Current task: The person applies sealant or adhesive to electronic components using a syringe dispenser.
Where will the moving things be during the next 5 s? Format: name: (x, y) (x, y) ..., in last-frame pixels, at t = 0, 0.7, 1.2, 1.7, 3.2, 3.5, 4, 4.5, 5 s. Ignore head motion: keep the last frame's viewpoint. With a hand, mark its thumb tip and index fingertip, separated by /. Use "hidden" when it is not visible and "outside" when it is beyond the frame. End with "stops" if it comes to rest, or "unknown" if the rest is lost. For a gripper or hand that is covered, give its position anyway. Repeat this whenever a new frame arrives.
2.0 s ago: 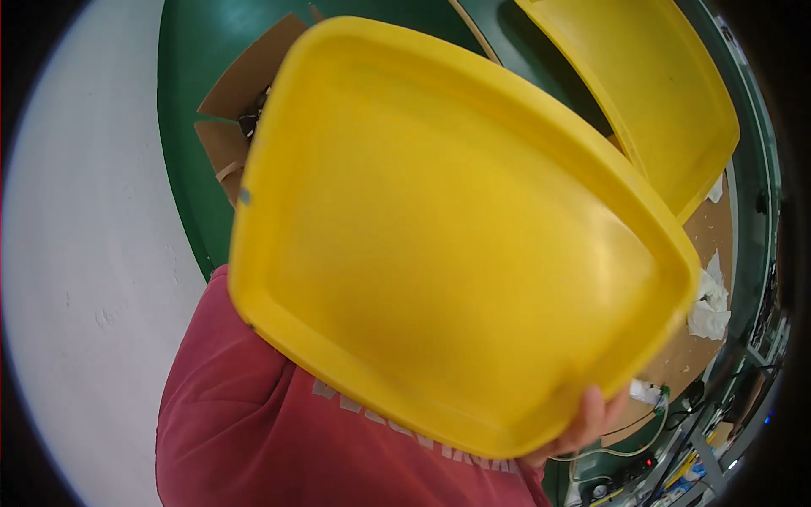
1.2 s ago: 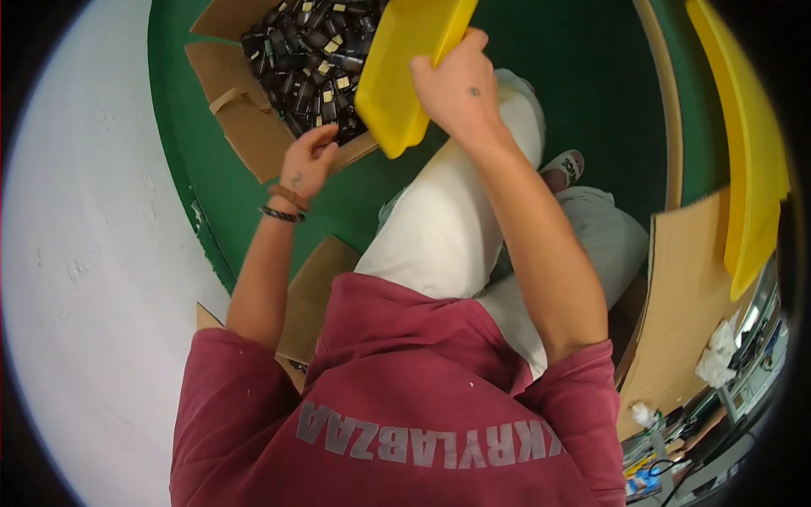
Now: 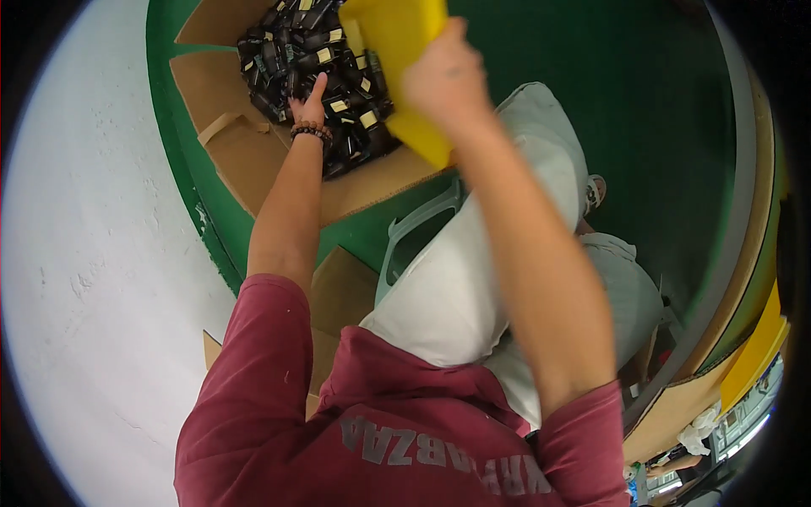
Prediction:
yellow plastic tray: (395, 63) (400, 71) (396, 80) (395, 80) (443, 98) (420, 81) (398, 82) (406, 83) (408, 79)
heap of black electronic components: (329, 74) (318, 84) (315, 84) (323, 78) (377, 92) (358, 81) (393, 80) (364, 87) (376, 85)
left hand: (320, 75)/(301, 82) (330, 70)/(320, 40) (285, 46)/(246, 44) (291, 37)/(300, 52) (312, 12)/(297, 17) (296, 24)/(300, 35) (341, 50)/(329, 46) (271, 94)/(251, 89) (314, 104)/(308, 127)
right hand: (419, 66)/(448, 38) (413, 56)/(432, 38) (424, 81)/(435, 77) (423, 86)/(429, 84) (456, 72)/(468, 76) (439, 63)/(449, 72) (448, 68)/(450, 75) (444, 59)/(446, 68) (457, 61)/(464, 71)

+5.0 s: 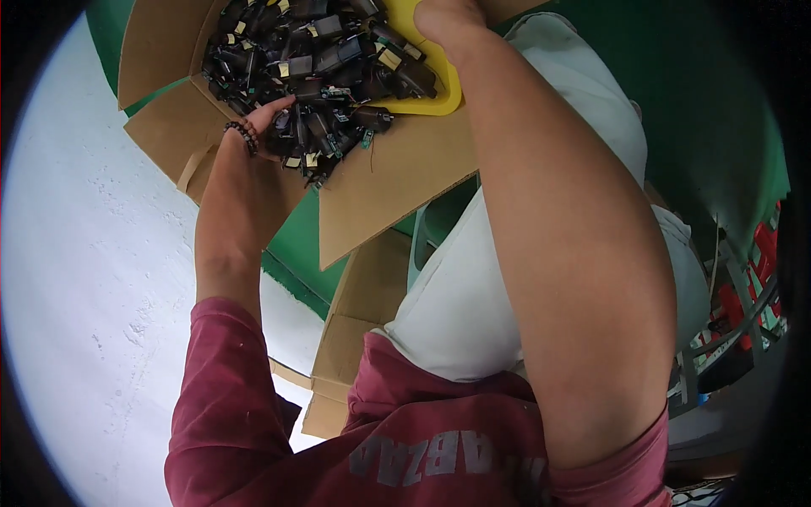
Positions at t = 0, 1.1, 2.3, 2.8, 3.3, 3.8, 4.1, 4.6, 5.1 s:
yellow plastic tray: (370, 44) (341, 45) (345, 49) (337, 52) (349, 48) (358, 48) (352, 45) (349, 47) (343, 45)
heap of black electronic components: (336, 63) (314, 58) (322, 59) (313, 61) (338, 48) (346, 57) (343, 54) (340, 57) (336, 56)
left hand: (291, 95)/(298, 118) (278, 114)/(306, 109) (225, 55)/(235, 66) (217, 60)/(235, 60) (304, 45)/(296, 32) (275, 109)/(266, 115) (296, 110)/(307, 120) (288, 114)/(311, 120) (277, 122)/(315, 127)
right hand: (420, 4)/(438, 12) (416, 22)/(422, 25) (407, 32)/(424, 35) (396, 30)/(414, 30) (405, 26)/(424, 28) (424, 17)/(437, 18) (426, 8)/(436, 9) (423, 11)/(428, 17) (413, 20)/(423, 21)

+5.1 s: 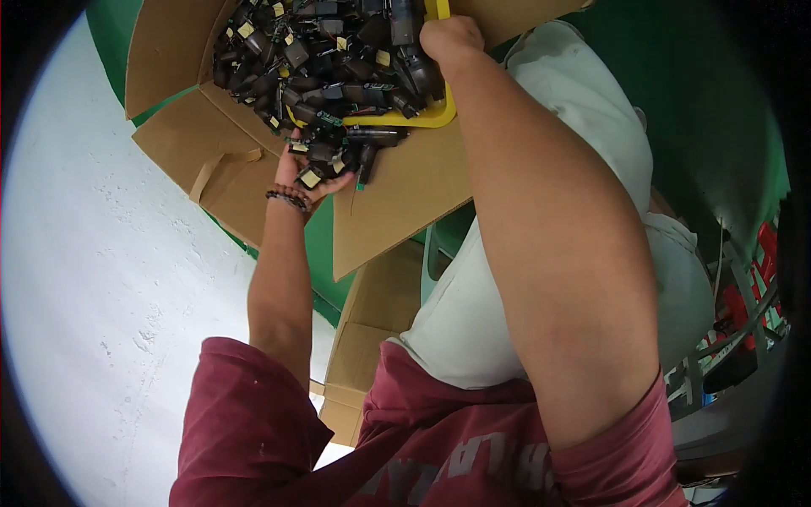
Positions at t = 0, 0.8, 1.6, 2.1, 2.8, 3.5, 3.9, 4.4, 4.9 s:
yellow plastic tray: (361, 53) (359, 48) (363, 51) (361, 50) (348, 57) (367, 54) (367, 49) (361, 50) (312, 63)
heap of black electronic components: (352, 63) (347, 52) (344, 59) (346, 54) (337, 61) (349, 64) (356, 56) (348, 52) (309, 61)
left hand: (294, 129)/(331, 134) (228, 28)/(224, 36) (235, 19)/(238, 28) (265, 31)/(262, 28) (228, 83)/(219, 86) (251, 69)/(272, 78) (278, 58)/(274, 58) (330, 49)/(281, 27) (213, 145)/(239, 133)
right hand: (432, 31)/(440, 31) (433, 32)/(444, 34) (427, 33)/(437, 36) (423, 30)/(434, 31) (415, 30)/(429, 29) (444, 14)/(453, 19) (441, 22)/(453, 22) (425, 29)/(434, 35) (386, 36)/(390, 37)

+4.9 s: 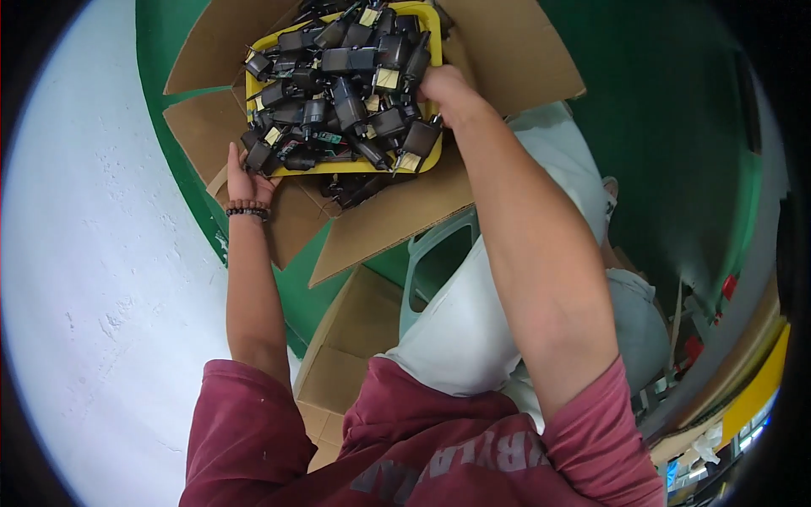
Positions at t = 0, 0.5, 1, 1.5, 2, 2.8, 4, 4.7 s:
yellow plastic tray: (345, 94) (342, 98) (332, 97) (316, 98) (304, 118) (288, 216) (273, 382) (286, 324)
yellow plastic tray: (757, 387) (757, 387) (757, 387) (757, 387) (757, 387) (757, 387) (630, 441) (557, 461)
heap of black electronic components: (342, 91) (339, 93) (327, 96) (308, 96) (290, 115) (239, 259) (260, 413) (264, 350)
left hand: (234, 143)/(260, 140) (261, 153)/(275, 140) (274, 166)/(280, 152) (252, 155)/(274, 133) (249, 151)/(280, 130) (195, 215)/(226, 179) (208, 190)/(235, 151) (205, 160)/(240, 120)
right hand: (414, 86)/(416, 87) (430, 66)/(431, 68) (447, 23)/(419, 40) (432, 12)/(426, 23) outside/(426, 16) outside (546, 504)/(562, 500) (494, 489)/(504, 487)

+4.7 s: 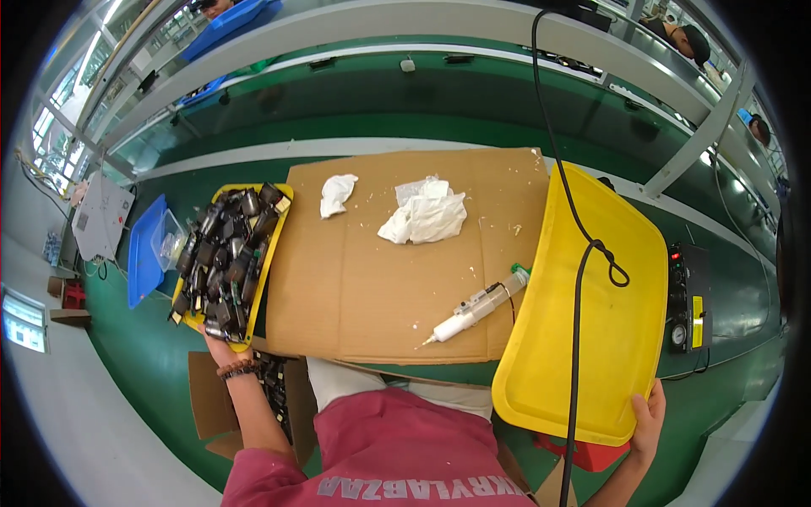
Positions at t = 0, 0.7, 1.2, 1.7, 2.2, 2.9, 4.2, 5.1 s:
yellow plastic tray: (234, 260) (235, 237) (233, 243) (240, 242) stops
yellow plastic tray: (589, 304) (659, 323) (644, 311) (624, 283) (616, 274) (615, 263) (604, 274) (606, 277)
heap of black electronic components: (228, 260) (230, 234) (228, 242) (235, 237) stops
left hand: (198, 322)/(211, 299) (195, 299)/(210, 309) (192, 309)/(198, 318) (191, 322)/(198, 321) (268, 320)/(271, 307) (341, 321)/(343, 311) (347, 354)/(354, 332) (450, 307)/(485, 272)
right hand: (637, 394)/(639, 380) (686, 407)/(687, 396) (682, 384)/(684, 372) (669, 348)/(670, 339) (672, 322)/(681, 300) (583, 356)/(589, 351) (570, 360)/(585, 353) (581, 364)/(582, 351)

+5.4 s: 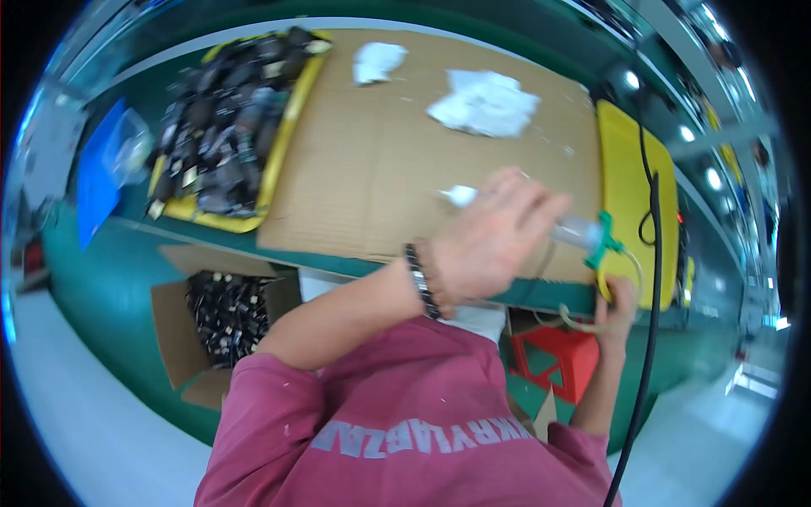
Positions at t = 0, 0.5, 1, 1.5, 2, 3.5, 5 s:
syringe dispenser with green cap: (539, 221) (536, 215) (534, 289) (631, 250) (599, 200) (598, 196) (565, 194)
left hand: (523, 235)/(562, 199) (536, 234)/(567, 202) (507, 296)/(545, 263) (425, 266)/(438, 227) (407, 275)/(418, 245) (464, 235)/(470, 193) (467, 238)/(475, 194)
right hand: (606, 290)/(609, 281) (471, 358)/(468, 338) (491, 300)/(551, 255) (623, 241)/(658, 220) (595, 198)/(617, 170) (643, 198)/(624, 171) (630, 204)/(590, 172)

